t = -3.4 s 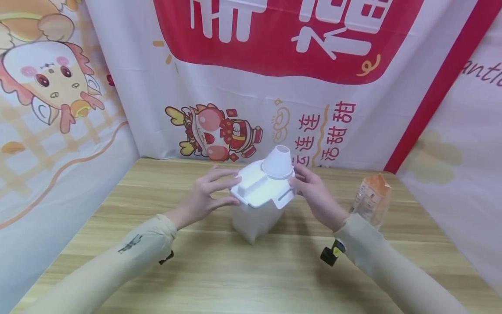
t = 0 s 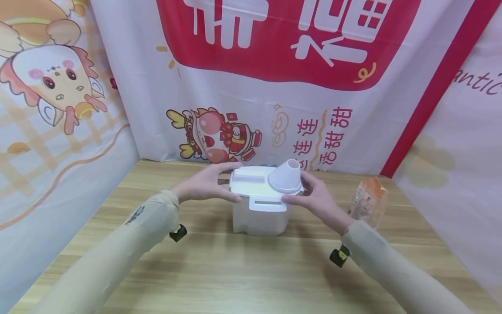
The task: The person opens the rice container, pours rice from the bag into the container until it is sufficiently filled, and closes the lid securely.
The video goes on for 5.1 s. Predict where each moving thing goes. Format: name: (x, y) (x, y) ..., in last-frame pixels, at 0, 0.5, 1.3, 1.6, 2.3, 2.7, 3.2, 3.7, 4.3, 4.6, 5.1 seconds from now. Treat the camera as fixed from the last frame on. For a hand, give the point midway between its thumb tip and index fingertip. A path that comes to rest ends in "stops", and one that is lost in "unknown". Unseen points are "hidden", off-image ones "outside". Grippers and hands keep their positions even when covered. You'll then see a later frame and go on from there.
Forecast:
left hand: (238, 180) (222, 165) (219, 176) (222, 174) (224, 176) (224, 179) (226, 179) (226, 179) (227, 178) (226, 174) (227, 173)

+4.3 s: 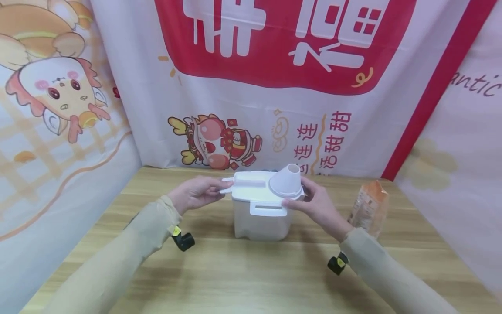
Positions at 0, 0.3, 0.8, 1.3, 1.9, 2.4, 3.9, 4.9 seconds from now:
left hand: (227, 182) (227, 178) (228, 178) (229, 173) (261, 178) stops
right hand: (282, 188) (282, 188) (282, 188) (282, 188) (282, 188) (281, 188) (296, 191) (296, 193)

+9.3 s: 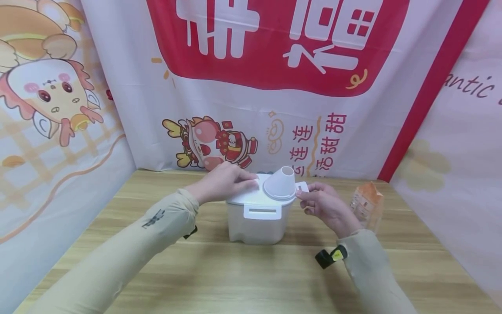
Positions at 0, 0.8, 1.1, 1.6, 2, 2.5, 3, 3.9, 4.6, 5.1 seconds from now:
right hand: (294, 191) (294, 191) (294, 191) (294, 191) (295, 191) (294, 190) (293, 201) (284, 200) (278, 200) (279, 201)

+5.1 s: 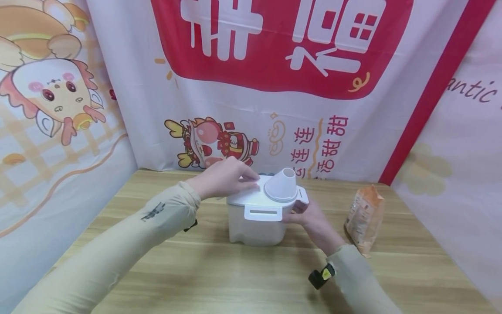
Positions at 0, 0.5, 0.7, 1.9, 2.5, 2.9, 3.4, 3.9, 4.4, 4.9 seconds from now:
white container lid with spout: (262, 193) (262, 193) (262, 193) (259, 190) (253, 184) (244, 174) (226, 166) (205, 168) (189, 180) (174, 188)
left hand: (255, 184) (255, 185) (254, 185) (250, 183) (244, 173) (233, 165) (215, 158) (194, 161) (178, 174) (164, 184)

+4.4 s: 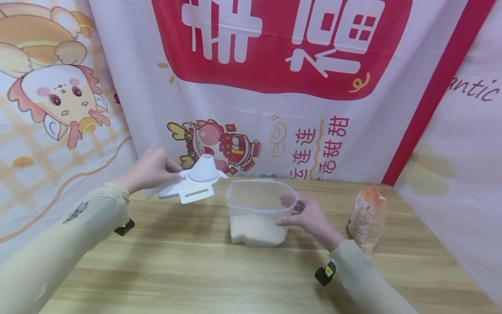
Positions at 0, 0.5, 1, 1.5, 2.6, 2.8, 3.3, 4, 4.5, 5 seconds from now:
white container lid with spout: (191, 181) (176, 189) (166, 199) (164, 202) (161, 208) stops
left hand: (180, 175) (166, 185) (157, 196) (155, 197) (152, 203) (151, 203) (149, 203) (151, 203) (154, 205) (164, 183)

